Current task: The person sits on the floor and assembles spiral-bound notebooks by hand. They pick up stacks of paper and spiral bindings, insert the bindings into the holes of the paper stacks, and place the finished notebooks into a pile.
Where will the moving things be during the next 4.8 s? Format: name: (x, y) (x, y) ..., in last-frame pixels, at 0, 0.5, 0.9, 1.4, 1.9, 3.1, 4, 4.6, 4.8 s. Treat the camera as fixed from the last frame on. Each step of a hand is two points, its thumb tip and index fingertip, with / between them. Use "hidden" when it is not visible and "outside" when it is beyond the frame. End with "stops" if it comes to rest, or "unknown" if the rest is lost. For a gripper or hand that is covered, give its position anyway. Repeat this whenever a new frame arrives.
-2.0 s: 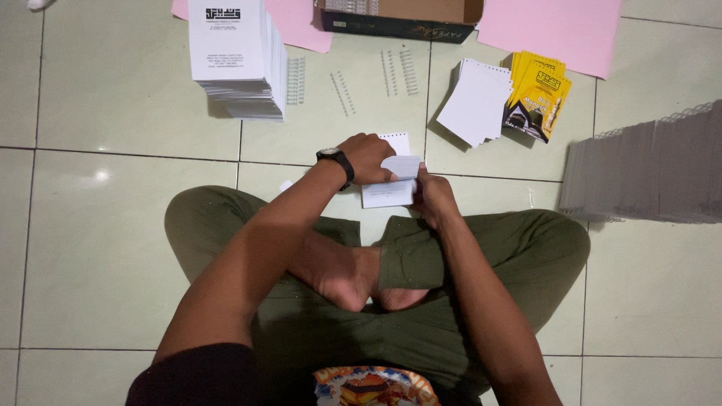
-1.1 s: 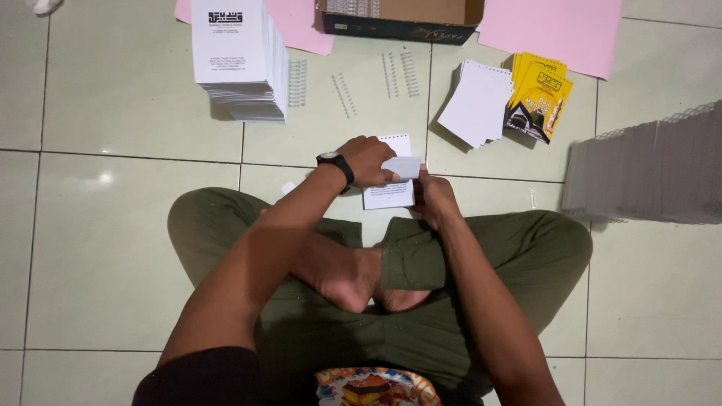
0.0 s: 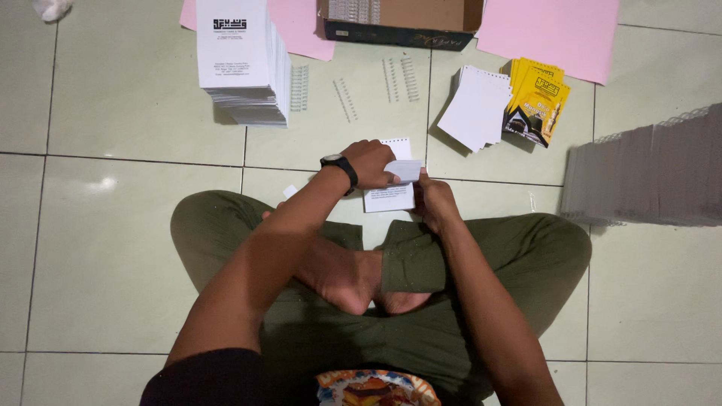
right hand: (418, 165)/(409, 183) (420, 165)/(414, 182) (419, 164)/(414, 181) (418, 166)/(414, 180) (418, 164)/(412, 180) (413, 186)/(418, 178) (418, 200)/(418, 192) (408, 189)/(412, 184) (413, 187)/(412, 178)

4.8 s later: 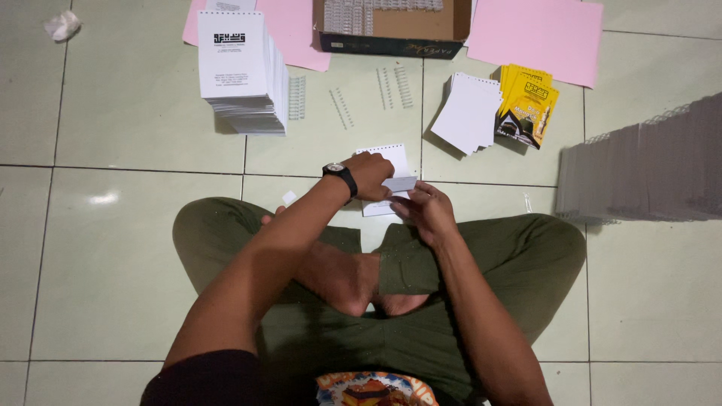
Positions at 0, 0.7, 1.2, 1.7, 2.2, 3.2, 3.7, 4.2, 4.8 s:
thick stack of white punched pages: (390, 176) (384, 168) (383, 168) (377, 152) (354, 162) (403, 175) (388, 149) (387, 149) (382, 161)
thin set of white punched pages: hidden hidden (389, 203) (396, 186) (452, 183) (465, 186) stops
left hand: (389, 195)/(377, 188) (390, 198)/(389, 187) (386, 193)/(385, 176) (374, 178)/(376, 162) (344, 194)/(342, 169) (393, 189)/(347, 142) (378, 160)/(365, 137) (375, 158)/(364, 142) (375, 166)/(361, 152)
right hand: (408, 189)/(407, 180) (417, 196)/(422, 179) (400, 189)/(408, 185) (408, 185)/(416, 180) (471, 189)/(477, 187) (408, 182)/(419, 156) (397, 163)/(403, 143) (399, 164)/(403, 153) (389, 176)/(407, 142)

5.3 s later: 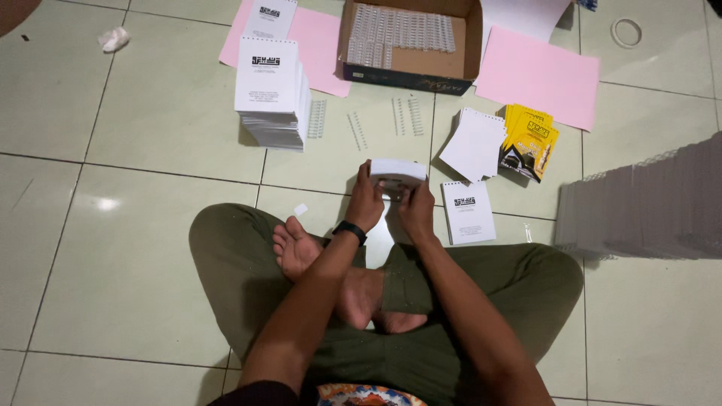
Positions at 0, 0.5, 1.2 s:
thick stack of white punched pages: (397, 177) (388, 191) (392, 179)
left hand: (381, 182)/(373, 163) (387, 187)/(368, 167) (382, 202)/(386, 194)
right hand: (408, 190)/(411, 180) (391, 190)/(395, 187) (421, 172)/(405, 190)

